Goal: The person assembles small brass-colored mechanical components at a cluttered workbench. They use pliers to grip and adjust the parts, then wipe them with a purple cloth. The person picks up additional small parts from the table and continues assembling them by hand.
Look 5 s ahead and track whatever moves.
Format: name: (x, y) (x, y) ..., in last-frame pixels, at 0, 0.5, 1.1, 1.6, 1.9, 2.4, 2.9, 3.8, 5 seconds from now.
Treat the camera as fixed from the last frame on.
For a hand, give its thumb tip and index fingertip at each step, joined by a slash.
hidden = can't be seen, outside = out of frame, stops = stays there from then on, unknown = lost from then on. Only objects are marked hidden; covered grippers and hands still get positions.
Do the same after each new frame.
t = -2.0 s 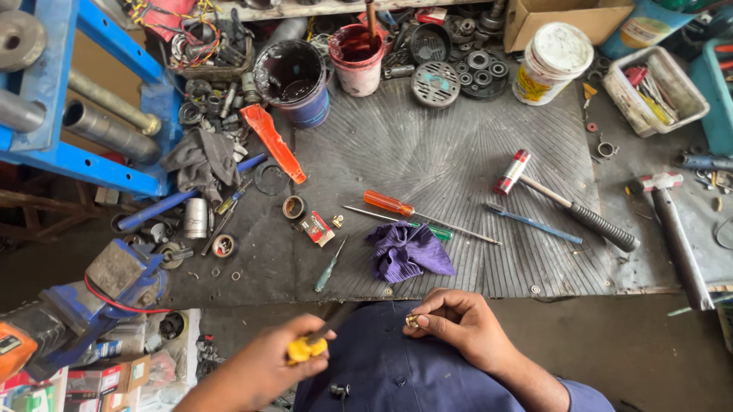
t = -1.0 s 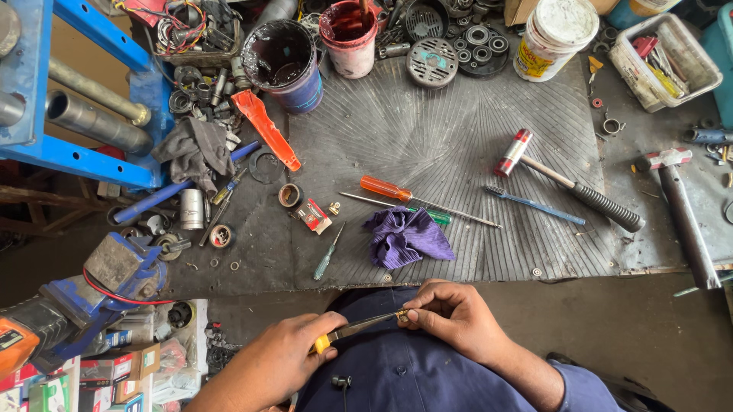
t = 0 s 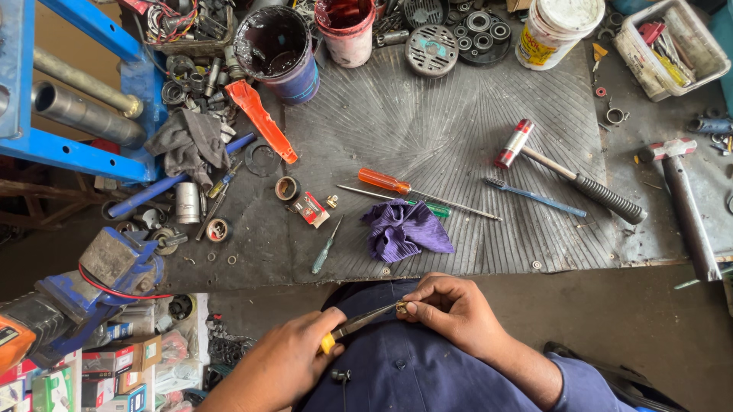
left hand: (339, 353)/(341, 317) (343, 365)/(342, 330) (346, 371)/(347, 335) (340, 366)/(344, 329) (342, 366)/(347, 324) (342, 366)/(346, 327) (341, 365)/(344, 329) (327, 358)/(343, 323) (335, 360)/(344, 328)

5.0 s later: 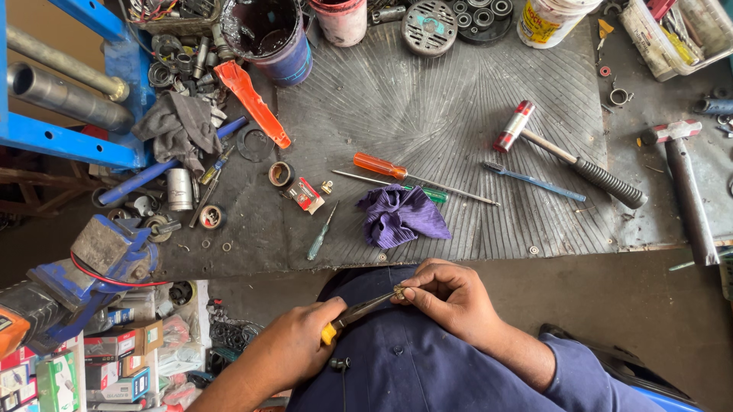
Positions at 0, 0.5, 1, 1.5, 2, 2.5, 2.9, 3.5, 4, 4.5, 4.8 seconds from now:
yellow-handled needle-nose pliers: (344, 319) (344, 320) (343, 322) (344, 323) (340, 328) (340, 331) (343, 330) (345, 331) (346, 331) (347, 330) (325, 289)
small brass component: (400, 293) (399, 293) (397, 294) (397, 296) (395, 304) (395, 309) (396, 305) (400, 312) (402, 314) (399, 310) (415, 283)
left hand: (331, 345)/(340, 314) (334, 342)/(337, 318) (333, 346)/(337, 322) (332, 348)/(338, 322) (323, 355)/(330, 330) (321, 358)/(330, 335) (326, 358)/(330, 334) (326, 358)/(332, 333) (329, 356)/(332, 338) (329, 355)/(335, 335) (323, 301)/(323, 273)
right hand: (411, 294)/(406, 291) (410, 293)/(405, 291) (409, 296)/(404, 294) (408, 297)/(401, 296) (405, 305)/(397, 304) (403, 308)/(397, 309) (405, 301)/(395, 297) (406, 310)/(408, 305) (404, 313)/(411, 309) (403, 311)/(407, 305) (422, 282)/(419, 276)

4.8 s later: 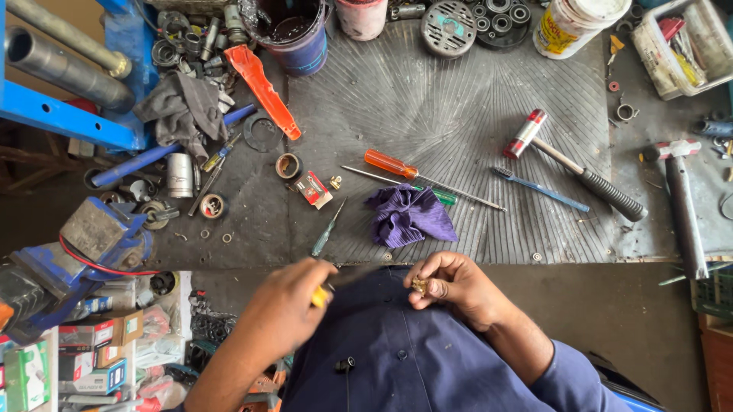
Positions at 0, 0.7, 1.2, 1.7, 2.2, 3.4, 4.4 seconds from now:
yellow-handled needle-nose pliers: (330, 287) (286, 233) stops
small brass component: (419, 284) (399, 273) (353, 268) (341, 299) (331, 301) (310, 326) (300, 345)
left hand: (327, 299)/(328, 270) (306, 253)/(307, 222) (328, 274)/(318, 255) (310, 300)/(300, 289) (304, 299)/(296, 289) (284, 326)/(291, 313) (277, 336)/(287, 332)
right hand: (427, 284)/(423, 278) (408, 269)/(403, 261) (377, 271)/(372, 264) (367, 299)/(369, 291) (355, 305)/(357, 300) (332, 324)/(330, 320) (324, 341)/(321, 336)

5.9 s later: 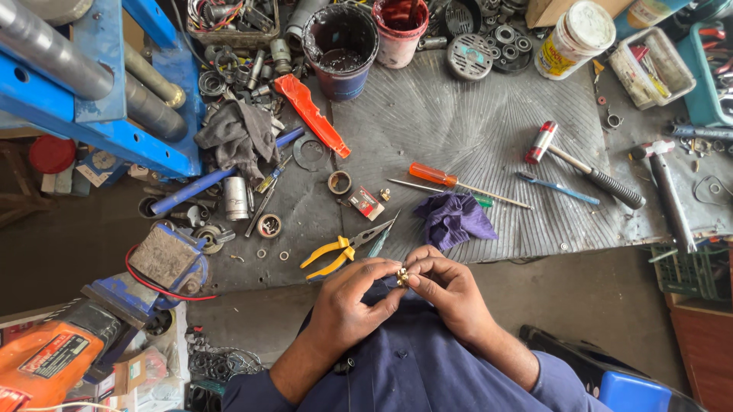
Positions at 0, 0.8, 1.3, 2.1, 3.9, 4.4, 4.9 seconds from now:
small brass component: (402, 276) (431, 263) (433, 232) (388, 164) stops
small brass component: (384, 193) (384, 193) (384, 193) (381, 193) (409, 281) (436, 255) (456, 248)
small teal screwdriver: (381, 239) (381, 239) (381, 239) (381, 239) (381, 239) (385, 234) (404, 255)
left hand: (401, 291)/(394, 267) (430, 271)/(425, 254) (429, 239)/(425, 222) (383, 201)/(376, 192) outside/(312, 383) (392, 248)/(381, 230) (395, 243)/(392, 233)
right hand: (411, 280)/(406, 281) (434, 267)/(429, 265) (450, 245)/(439, 235) (452, 240)/(454, 251) (411, 294)/(423, 288) (435, 271)/(437, 246) (461, 254)/(460, 245)

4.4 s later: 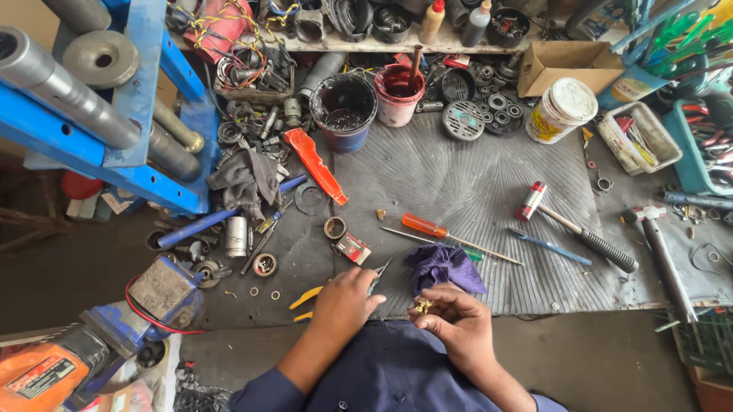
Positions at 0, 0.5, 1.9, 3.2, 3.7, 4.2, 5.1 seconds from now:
small brass component: (423, 306) (446, 299) (455, 285) (455, 294) (466, 276) (461, 274) (441, 272)
small teal screwdriver: (376, 280) (395, 303) (453, 287) (453, 299) (406, 276) (394, 261) (390, 269)
left hand: (382, 295)/(372, 276) (386, 290)/(383, 279) (467, 299)/(434, 290) (465, 308)/(433, 303) (396, 296)/(391, 281) (389, 285)/(391, 269) (327, 256)/(318, 242)
right hand: (421, 321)/(425, 296) (449, 305)/(449, 297) (464, 285)/(453, 279) (459, 294)/(453, 293) (472, 279)/(464, 276) (469, 273)/(463, 273) (448, 281)/(441, 264)

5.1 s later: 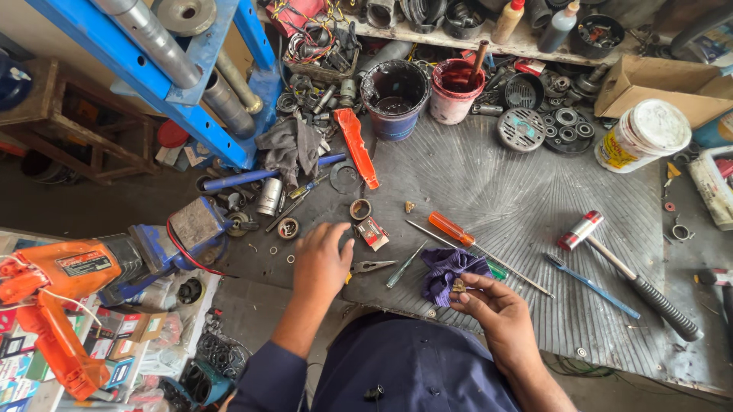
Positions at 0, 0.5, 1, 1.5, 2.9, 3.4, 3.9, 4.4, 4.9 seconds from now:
small brass component: (459, 286) (466, 296) (454, 297) (456, 299) (447, 302) (415, 291) (390, 305) (377, 316) (365, 322)
small red and white parts box: (372, 233) (374, 236) (365, 234) (396, 231) (340, 229) stops
left hand: (348, 241)/(342, 225) (374, 248)/(366, 221) (376, 237)/(358, 227) (398, 247)/(390, 211) (429, 302)/(442, 285) (395, 301)/(388, 289) (370, 316)/(366, 304) (367, 331)/(358, 308) (348, 331)/(356, 307)
right hand: (466, 297)/(463, 279) (471, 304)/(468, 287) (463, 305)/(459, 288) (464, 306)/(458, 292) (455, 311)/(450, 291) (423, 310)/(430, 288) (402, 321)/(410, 298) (386, 329)/(394, 304) (378, 334)/(389, 316)

